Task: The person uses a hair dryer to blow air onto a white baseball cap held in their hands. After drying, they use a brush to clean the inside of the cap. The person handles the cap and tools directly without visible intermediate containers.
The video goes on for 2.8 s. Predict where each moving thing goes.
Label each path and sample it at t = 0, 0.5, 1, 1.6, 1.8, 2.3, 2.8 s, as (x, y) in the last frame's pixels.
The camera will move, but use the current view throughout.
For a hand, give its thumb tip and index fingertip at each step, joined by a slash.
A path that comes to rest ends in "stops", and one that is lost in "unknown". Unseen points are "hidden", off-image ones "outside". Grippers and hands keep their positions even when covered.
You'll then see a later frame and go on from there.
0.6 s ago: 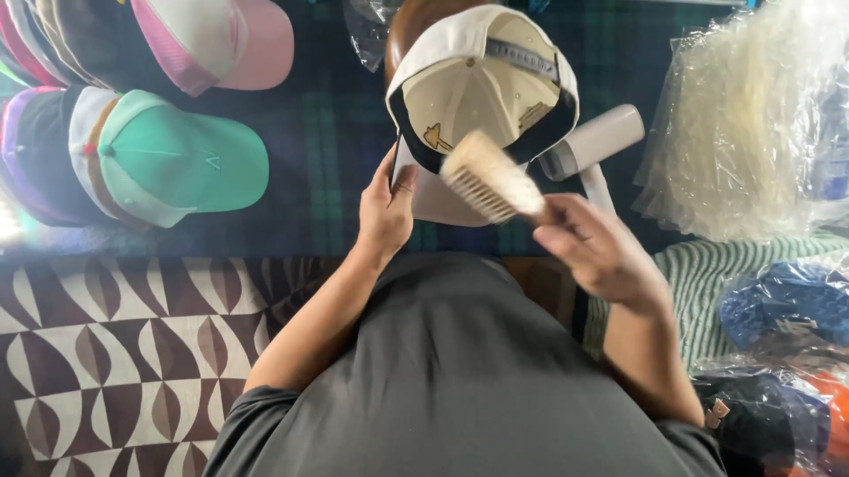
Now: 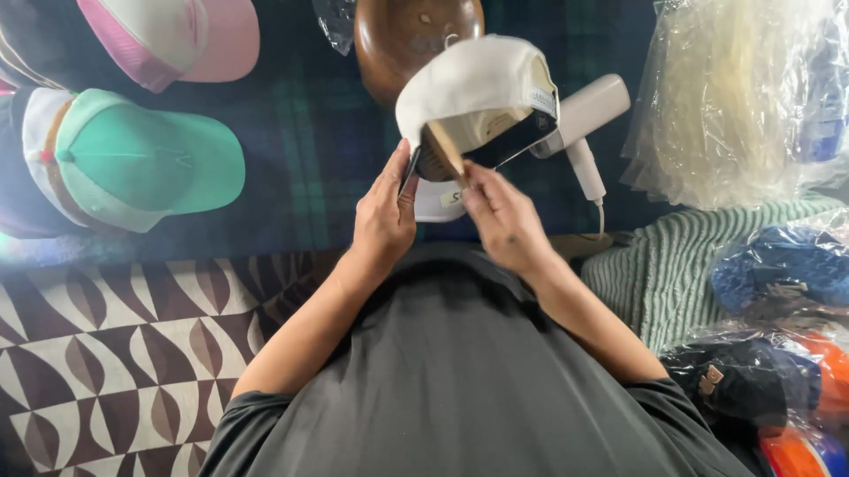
white baseball cap: (471, 117) (451, 139) (425, 155) (463, 108) (446, 91) (446, 99) (425, 147)
wooden brush: (447, 156) (512, 134) (581, 122) (631, 9) (594, 23) (454, 178) (533, 96)
left hand: (409, 177)/(402, 143) (396, 156)/(397, 124) (390, 134)/(391, 137) (411, 113)/(392, 51) (392, 67)/(400, 58) (393, 90)/(398, 69) (378, 129)/(371, 102)
right hand: (480, 180)/(481, 156) (517, 177)/(521, 153) (535, 182)/(569, 175) (547, 68)/(578, 70) (568, 91)/(573, 88) (492, 204)/(485, 198) (534, 163)/(542, 153)

